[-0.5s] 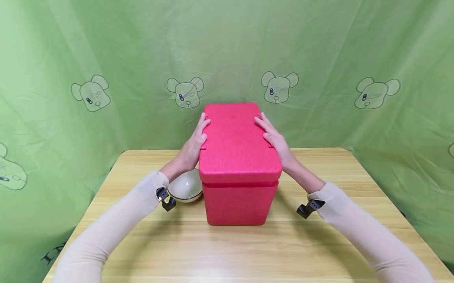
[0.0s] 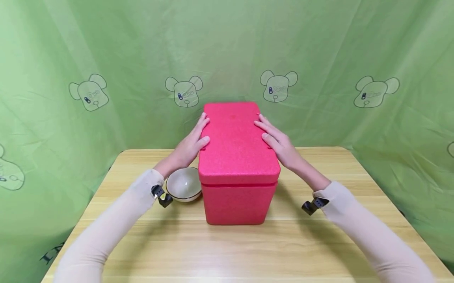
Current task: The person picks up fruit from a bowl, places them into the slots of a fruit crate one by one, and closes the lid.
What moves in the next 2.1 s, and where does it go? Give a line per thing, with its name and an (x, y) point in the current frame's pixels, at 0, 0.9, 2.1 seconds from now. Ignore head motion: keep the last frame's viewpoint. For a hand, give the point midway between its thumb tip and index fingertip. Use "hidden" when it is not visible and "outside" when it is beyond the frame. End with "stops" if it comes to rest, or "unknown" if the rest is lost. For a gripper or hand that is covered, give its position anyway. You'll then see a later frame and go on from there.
left hand: (220, 127) (226, 142) (228, 145)
right hand: (270, 128) (272, 142) (276, 142)

